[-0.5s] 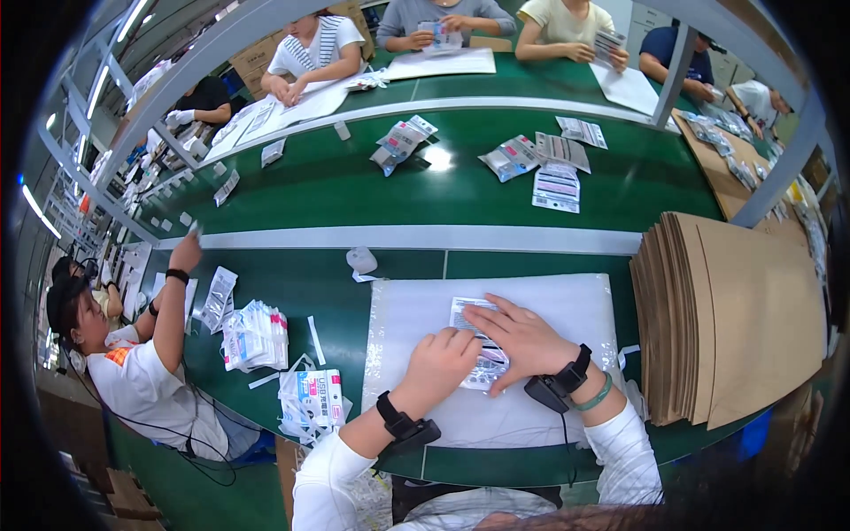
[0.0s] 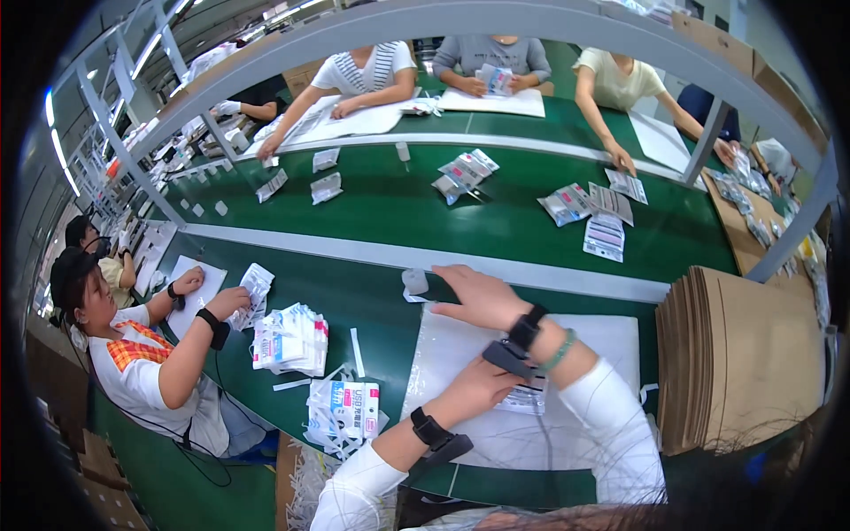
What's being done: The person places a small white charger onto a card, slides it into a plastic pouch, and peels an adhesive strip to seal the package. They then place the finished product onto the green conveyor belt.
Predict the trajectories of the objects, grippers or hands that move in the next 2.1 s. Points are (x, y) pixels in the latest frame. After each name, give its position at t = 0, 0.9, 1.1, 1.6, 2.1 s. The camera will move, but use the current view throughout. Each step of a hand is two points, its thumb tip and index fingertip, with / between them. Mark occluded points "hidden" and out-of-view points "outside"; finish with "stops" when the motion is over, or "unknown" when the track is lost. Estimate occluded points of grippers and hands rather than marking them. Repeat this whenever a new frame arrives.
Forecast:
small white charger: (416, 281) (537, 364) (527, 398) (514, 397) (521, 377)
printed plastic pouch: (525, 380) (520, 372) (516, 370) (509, 371) (503, 366)
right hand: (439, 310)/(438, 270) (541, 378)/(540, 348) (535, 411)/(535, 382) (517, 416)/(528, 394) (522, 383)/(533, 370)

